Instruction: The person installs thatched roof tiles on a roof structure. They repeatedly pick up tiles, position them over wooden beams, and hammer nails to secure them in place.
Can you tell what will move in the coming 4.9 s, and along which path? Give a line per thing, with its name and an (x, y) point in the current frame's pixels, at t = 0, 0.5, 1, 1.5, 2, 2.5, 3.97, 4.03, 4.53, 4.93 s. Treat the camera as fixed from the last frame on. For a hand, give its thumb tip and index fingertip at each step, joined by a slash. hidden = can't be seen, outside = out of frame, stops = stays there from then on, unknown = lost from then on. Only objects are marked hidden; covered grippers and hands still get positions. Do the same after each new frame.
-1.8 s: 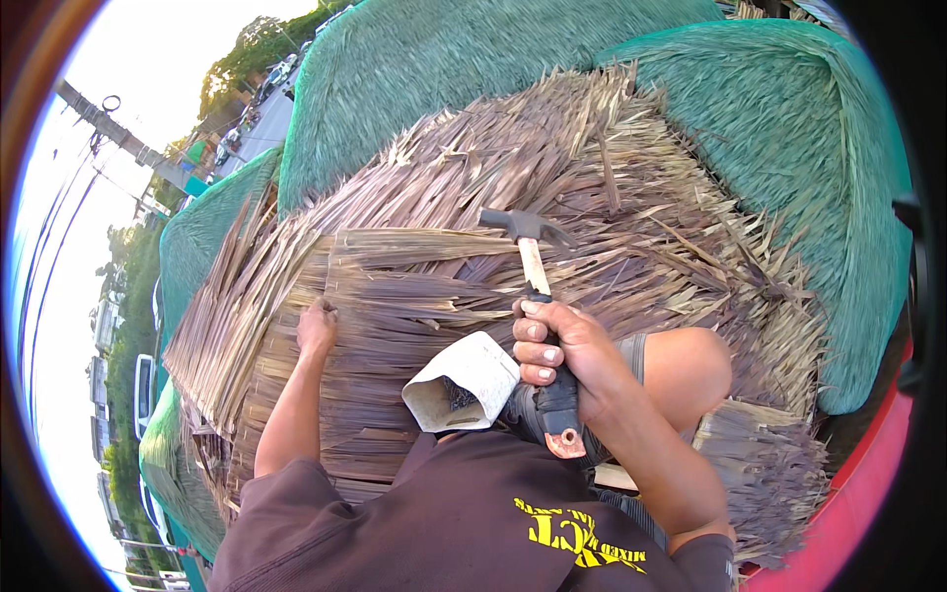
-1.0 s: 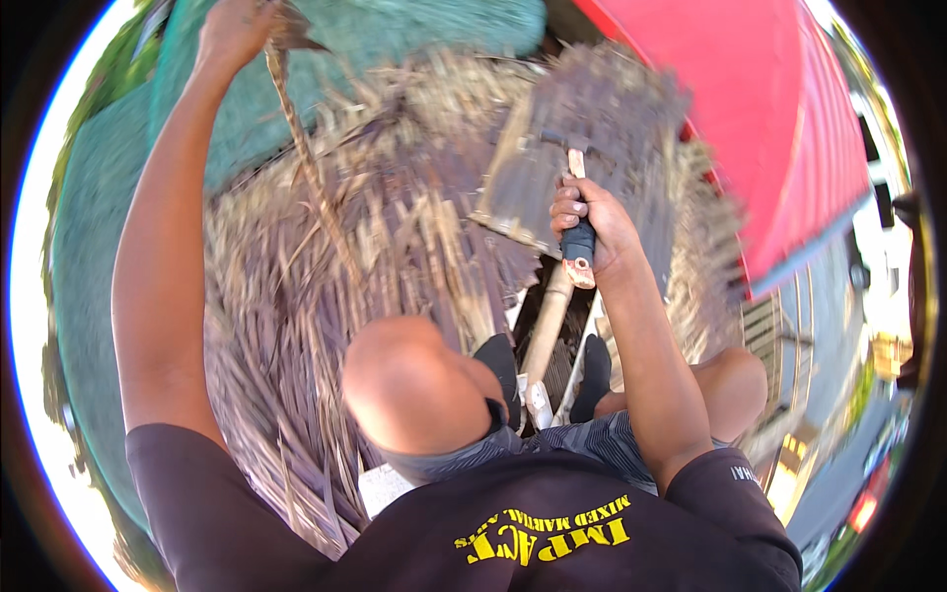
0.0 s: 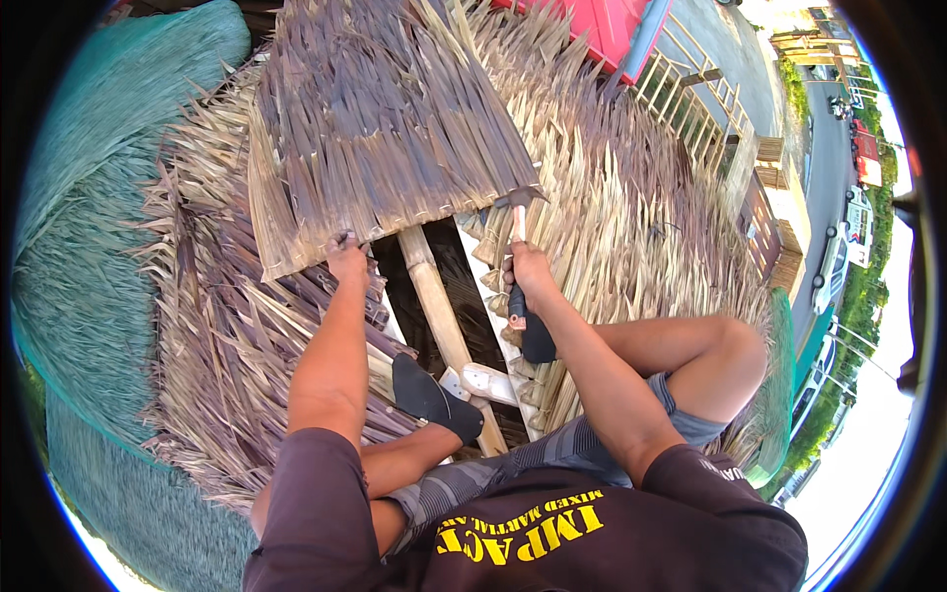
claw hammer with black grip: (518, 252) (487, 257) (495, 260) (490, 262) (502, 248) (492, 238) (412, 268) (411, 267) (403, 273) (402, 283)
thatch tile: (377, 133) (390, 155) (394, 160) (393, 168) (393, 174) (373, 169) stops
left hand: (351, 234)/(347, 231) (358, 256)/(356, 254) (457, 218)/(453, 213) (459, 226)/(454, 220) (458, 234)/(456, 219) (449, 231)/(448, 212) (364, 261)/(361, 254) (367, 263)/(364, 255) (371, 265)/(366, 258) (354, 261)/(352, 244)
right hand: (514, 237)/(505, 253) (482, 256)/(492, 262) (488, 252)/(493, 264) (486, 262)/(495, 266) (491, 253)/(501, 258) (483, 234)/(484, 251) (408, 275)/(428, 278) (408, 276)/(427, 278) (399, 282)/(414, 282) (395, 275)/(409, 276)

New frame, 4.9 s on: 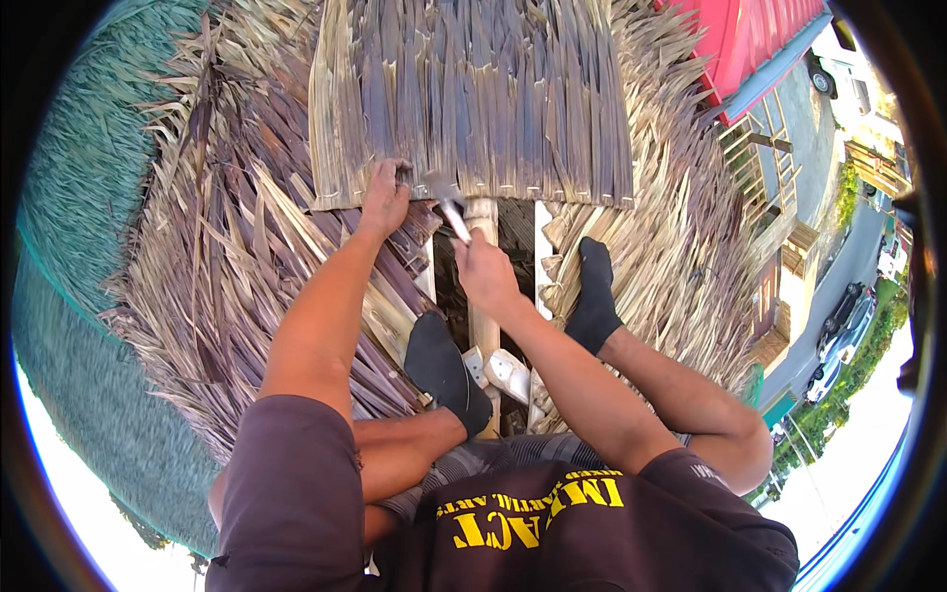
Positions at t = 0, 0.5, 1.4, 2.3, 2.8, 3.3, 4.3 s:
claw hammer with black grip: (463, 237) (496, 174) (123, 307) outside outside (688, 164) (567, 266)
thatch tile: hidden hidden hidden (446, 580) (229, 586) outside (477, 117)
left hand: (401, 186)/(405, 166) (369, 152)/(380, 143) (114, 435)/(89, 426) (440, 588)/(434, 587) (180, 576)/(172, 572) unknown
right hand: (460, 226)/(473, 231) (478, 158)/(483, 184) (98, 294)/(87, 319) outside outside (672, 133)/(663, 157) (562, 261)/(568, 268)

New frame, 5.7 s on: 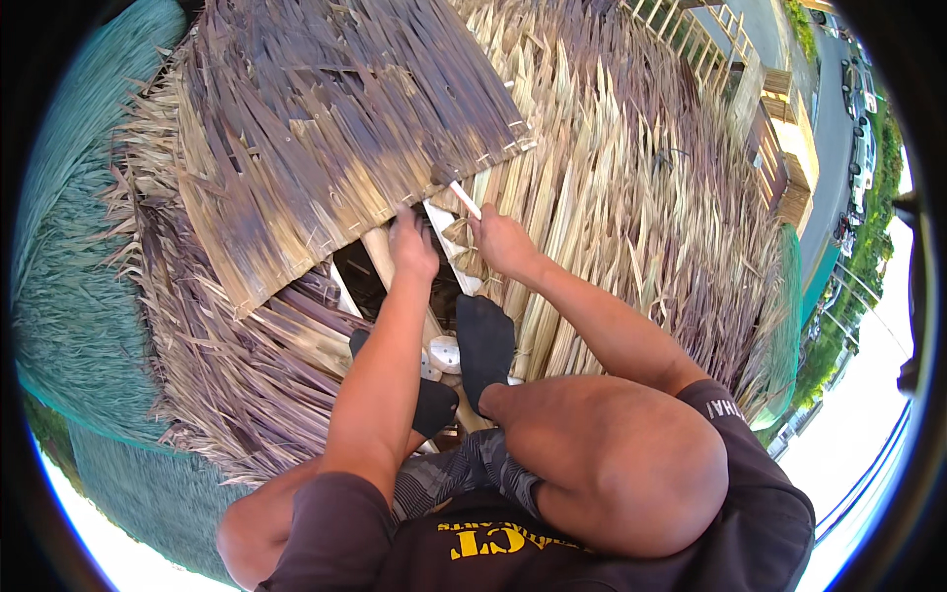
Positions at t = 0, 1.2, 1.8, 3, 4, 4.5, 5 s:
claw hammer with black grip: (476, 215) (450, 180) (333, 169) (355, 267) (299, 207) (283, 308) (298, 574)
left hand: (404, 203)/(405, 207) (380, 228)/(372, 220) (332, 213)/(322, 201) (329, 253)/(323, 247) (314, 359)/(320, 336) (416, 450)/(367, 444) (352, 524)/(347, 505)
right hand: (473, 221)/(489, 223) (439, 153)/(436, 180) (314, 144)/(321, 174) (352, 280)/(374, 275) (302, 232)/(337, 217) (281, 332)/(308, 295) (304, 579)/(310, 568)

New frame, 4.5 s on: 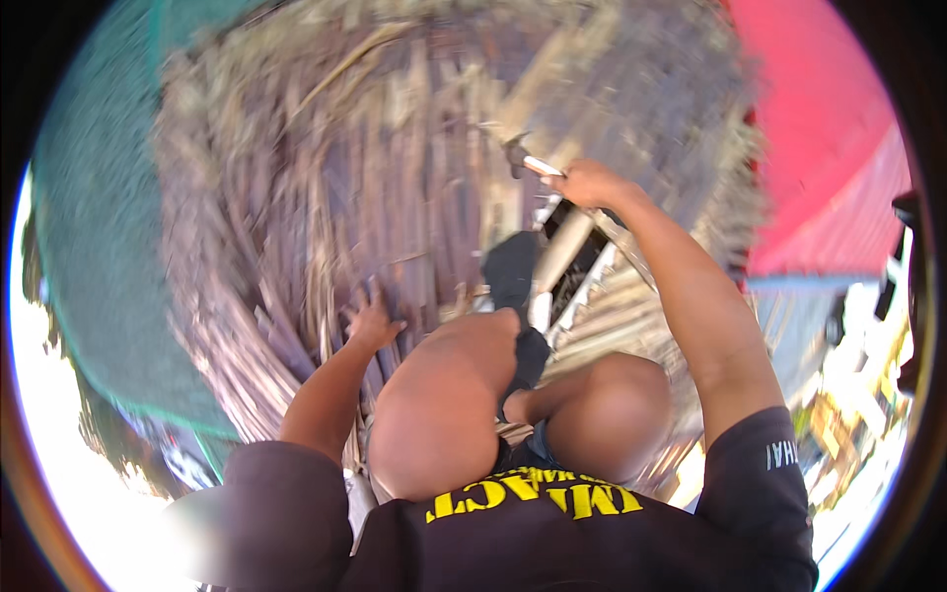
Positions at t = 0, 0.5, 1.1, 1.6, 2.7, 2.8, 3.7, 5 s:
claw hammer with black grip: (562, 179) (332, 294) (363, 532) (379, 497) (329, 527) (310, 525) (323, 473) (321, 463)
bundle of thatch tiles: hidden (342, 545) (342, 545) (342, 545) (326, 569) (314, 573) (322, 559) outside
black tie strap: hidden hidden hidden hidden outside outside (296, 583) (301, 589)
left hand: (404, 327)/(373, 278) (316, 312)/(324, 293) (375, 491)/(361, 476) (369, 474)/(363, 467) (366, 591)/(359, 574) (343, 577)/(341, 567) (344, 503)/(302, 505) (343, 502)/(306, 492)
right hand: (545, 182)/(575, 197) (302, 304)/(339, 304) (353, 542)/(370, 536) (379, 512)/(372, 500) (338, 545)/(328, 517) (306, 546)/(298, 512) (302, 476)/(292, 466) (328, 466)/(320, 456)

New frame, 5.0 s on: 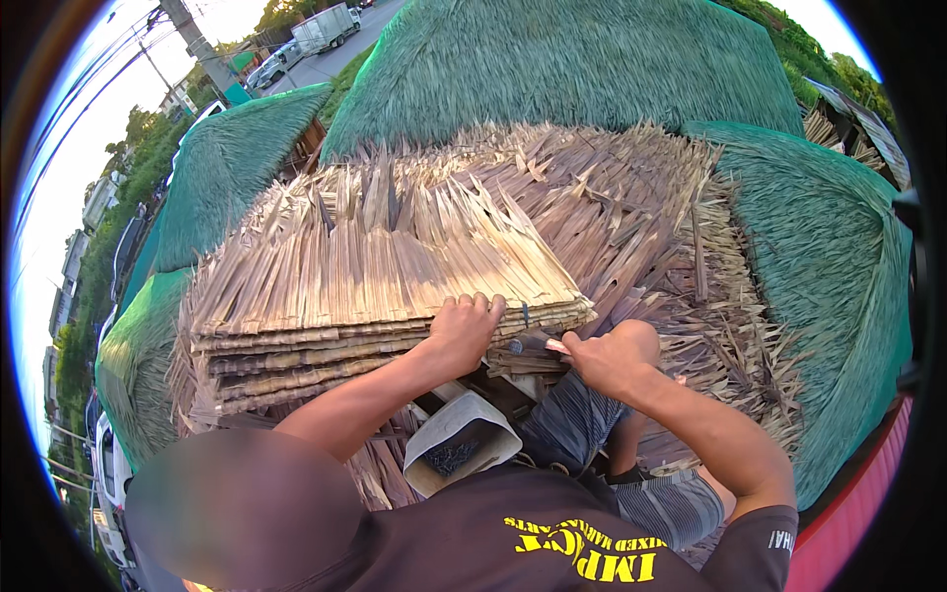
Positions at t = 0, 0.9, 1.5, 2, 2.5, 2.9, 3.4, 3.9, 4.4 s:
claw hammer with black grip: (570, 349) (583, 361) (577, 381) (569, 393) (606, 376) (581, 386) (631, 347) (633, 306) (574, 254)
bundle of thatch tiles: (377, 289) (377, 289) (377, 289) (377, 289) (377, 289) (377, 289) (434, 277) (418, 287) (342, 178)
black tie strap: (525, 315) (525, 315) (548, 301) (553, 316) (557, 316) (565, 292) hidden hidden hidden
left hand: (468, 346)/(493, 299) (488, 342)/(505, 285) (489, 343)/(509, 282) (491, 348)/(513, 289) (493, 350)/(514, 290) (494, 340)/(510, 277) (493, 339)/(510, 273) (460, 325)/(501, 265) (267, 254)/(308, 193)
right hand: (572, 360)/(579, 351) (573, 360)/(572, 346) (568, 346)/(560, 343) (546, 370)/(551, 377) (575, 368)/(582, 348) (567, 348)/(562, 347) (601, 340)/(609, 334) (643, 265)/(634, 263) (548, 216)/(570, 206)

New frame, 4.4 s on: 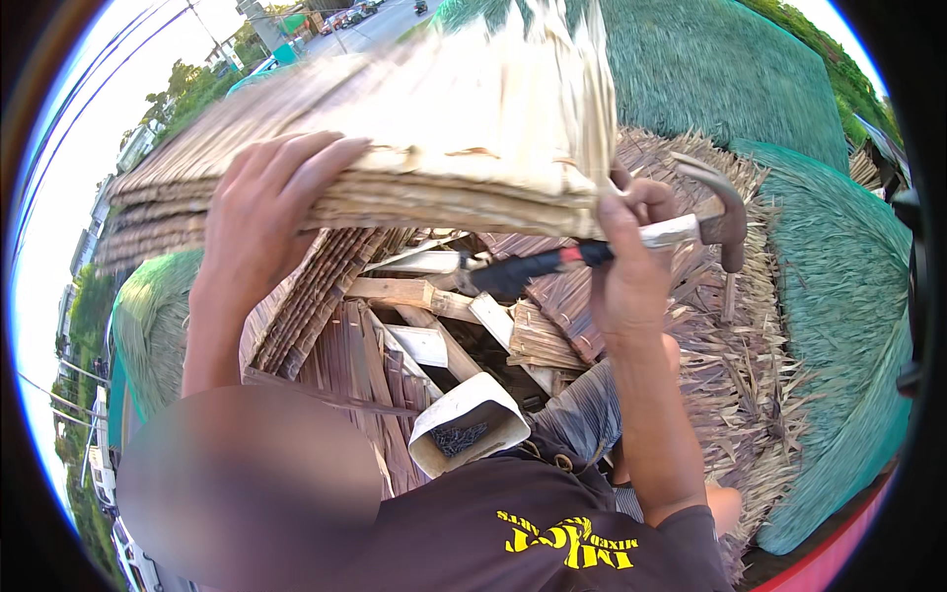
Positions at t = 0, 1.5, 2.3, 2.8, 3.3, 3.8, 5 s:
claw hammer with black grip: (614, 249) (570, 348) (586, 363) (557, 366) (542, 358) (529, 356) (757, 581)
bundle of thatch tiles: (392, 141) (356, 226) (356, 226) (356, 226) (356, 226) (356, 226) hidden
thatch tile: hidden hidden hidden hidden hidden (350, 205) (857, 404)
left hand: (304, 208)/(355, 151) (466, 438)/(471, 425) (459, 445)/(465, 440) (529, 380)/(542, 363) (502, 372)/(514, 360) (357, 277)/(374, 239) (874, 276)/(875, 265)
right hand: (593, 207)/(616, 201) (544, 342)/(557, 316) (571, 349)/(567, 349) (561, 334)/(553, 357) (545, 333)/(542, 352) (532, 332)/(527, 349) (785, 574)/(783, 558)

